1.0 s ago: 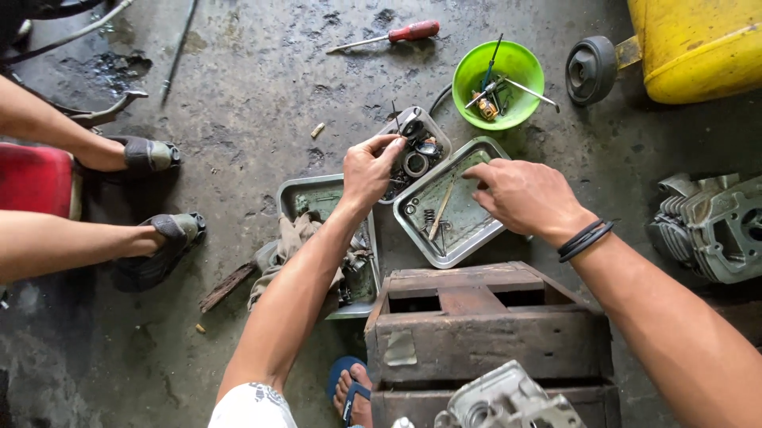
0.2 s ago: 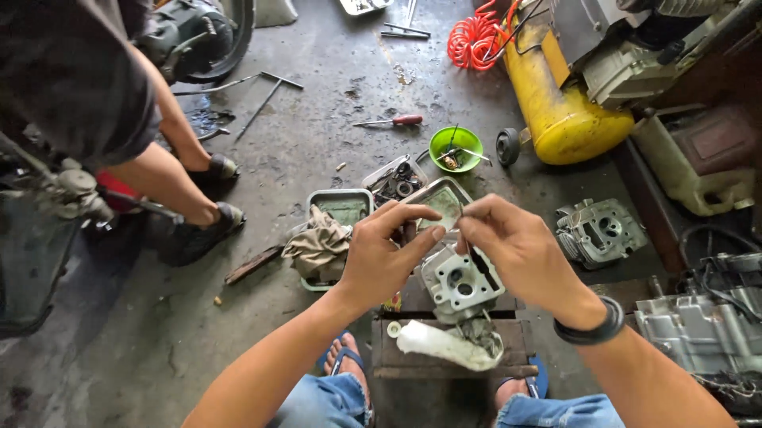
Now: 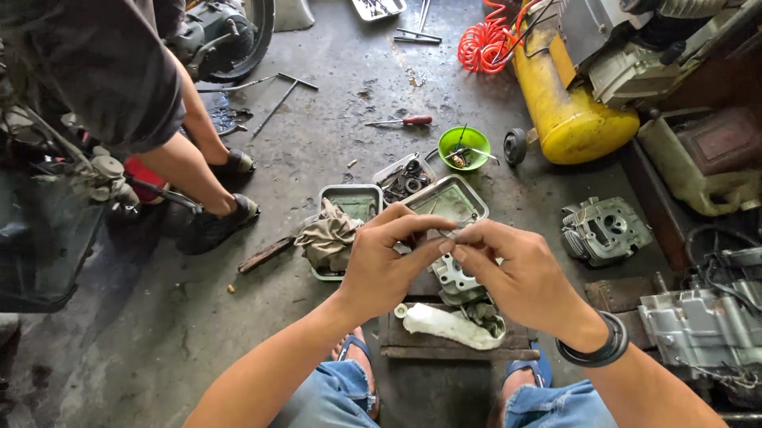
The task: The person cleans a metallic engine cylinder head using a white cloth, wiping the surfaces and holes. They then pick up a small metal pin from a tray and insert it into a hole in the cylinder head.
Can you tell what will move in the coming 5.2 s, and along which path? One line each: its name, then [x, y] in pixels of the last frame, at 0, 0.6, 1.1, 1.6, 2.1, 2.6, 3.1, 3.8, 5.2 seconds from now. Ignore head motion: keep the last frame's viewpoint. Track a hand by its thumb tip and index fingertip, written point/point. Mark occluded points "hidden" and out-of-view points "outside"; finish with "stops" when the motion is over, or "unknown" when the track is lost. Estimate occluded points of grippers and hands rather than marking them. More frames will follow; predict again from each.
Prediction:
silver engine cylinder head: [460, 273] [460, 273] [460, 273] [468, 268] [472, 273] [474, 274] stops
thin metal pin: [450, 235] [488, 272] [495, 257] [489, 263] [524, 251] [514, 276] [487, 274] [483, 272] [491, 278]
left hand: [449, 242]/[449, 223] [429, 257]/[431, 259] [468, 256]/[464, 247] [447, 246]/[437, 230] [440, 248]/[440, 241] [443, 259]/[443, 252] [447, 271]/[445, 258] [451, 273]/[446, 259] [455, 273]/[447, 260]
right hand: [456, 249]/[453, 251] [493, 276]/[491, 272] [496, 265]/[497, 257] [494, 268]/[496, 264] [513, 269]/[511, 240] [515, 277]/[509, 272] [487, 273]/[482, 270] [479, 268]/[476, 267] [489, 275]/[484, 275]

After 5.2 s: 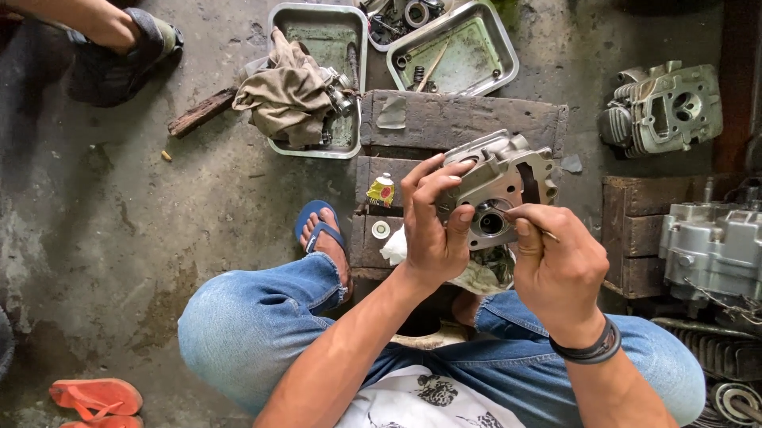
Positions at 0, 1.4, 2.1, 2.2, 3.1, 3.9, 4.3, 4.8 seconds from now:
right hand: [523, 219]/[513, 213] [519, 215]/[509, 212] [527, 214]/[514, 214] [525, 215]/[512, 215] [526, 207]/[513, 212] [531, 207]/[518, 214] [534, 207]/[517, 215] [531, 214]/[524, 207]

